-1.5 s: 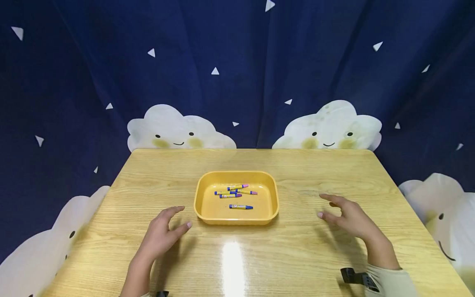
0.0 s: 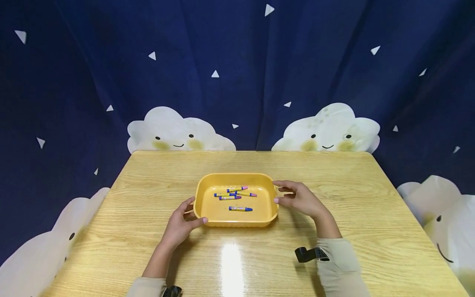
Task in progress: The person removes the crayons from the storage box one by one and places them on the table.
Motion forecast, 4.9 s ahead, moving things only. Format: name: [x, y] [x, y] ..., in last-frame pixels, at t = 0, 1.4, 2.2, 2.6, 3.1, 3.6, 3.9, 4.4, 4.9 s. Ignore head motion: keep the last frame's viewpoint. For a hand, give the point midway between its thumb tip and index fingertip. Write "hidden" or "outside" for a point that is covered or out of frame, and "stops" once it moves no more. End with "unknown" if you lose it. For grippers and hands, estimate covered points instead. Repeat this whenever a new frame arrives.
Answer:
blue crayon: [240, 209] [240, 209] [240, 209] [241, 209] [239, 204] [242, 198] [257, 195] [278, 188] [292, 185]
right hand: [275, 191] [244, 196] [243, 208] [243, 211] [241, 204] [244, 200] [257, 197] [279, 188] [294, 185]

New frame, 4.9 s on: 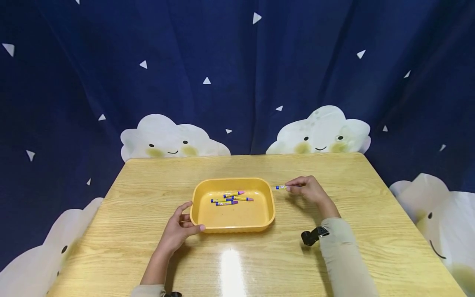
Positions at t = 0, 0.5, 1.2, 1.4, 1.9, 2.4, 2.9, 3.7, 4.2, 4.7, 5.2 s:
right hand: [288, 187] [291, 185] [290, 187] [290, 187] [289, 183] [279, 182] [264, 183] [246, 185] [243, 190] [241, 196] [242, 200]

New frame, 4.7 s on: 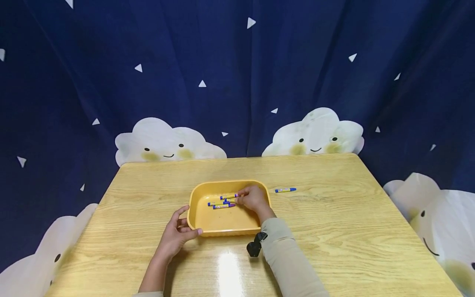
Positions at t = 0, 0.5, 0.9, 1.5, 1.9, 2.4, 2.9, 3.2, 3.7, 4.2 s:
mauve crayon: [237, 201] [236, 201] [235, 200] [233, 199] [236, 200] [247, 197] [266, 193] [278, 195] [287, 194] [287, 198]
right hand: [238, 198] [239, 203] [239, 201] [239, 196] [242, 198] [252, 197] [271, 193] [282, 194] [292, 195] [292, 197]

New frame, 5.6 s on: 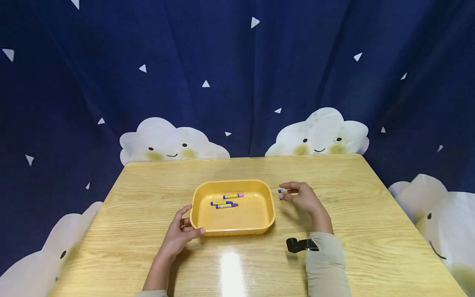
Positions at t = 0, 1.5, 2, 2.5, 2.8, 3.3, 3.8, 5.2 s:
purple crayon: [227, 206] [227, 206] [227, 206] [226, 206] [227, 207] [228, 205] [230, 201] [266, 199]
right hand: [282, 191] [238, 191] [230, 201] [231, 206] [233, 205] [234, 204] [238, 202] [274, 198]

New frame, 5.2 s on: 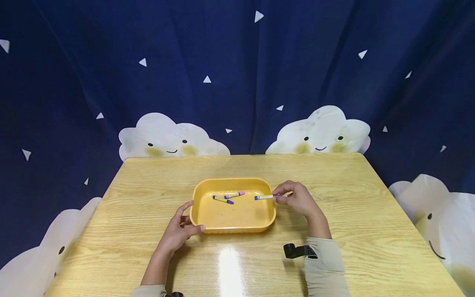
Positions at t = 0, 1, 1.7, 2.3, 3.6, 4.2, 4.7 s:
purple crayon: [266, 197] [292, 202] [293, 205] stops
right hand: [275, 197] [300, 202] [300, 206] [299, 202] [267, 191] [243, 191] [231, 195]

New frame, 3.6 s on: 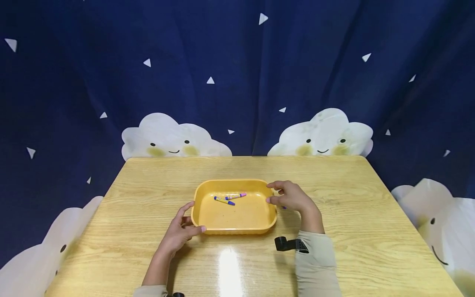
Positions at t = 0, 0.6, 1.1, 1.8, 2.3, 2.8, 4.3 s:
indigo crayon: [225, 201] [225, 201] [225, 201] [225, 201] [225, 203] [220, 205] [256, 208]
right hand: [269, 193] [245, 192] [232, 196] [230, 203] [231, 203] [227, 204] [263, 208]

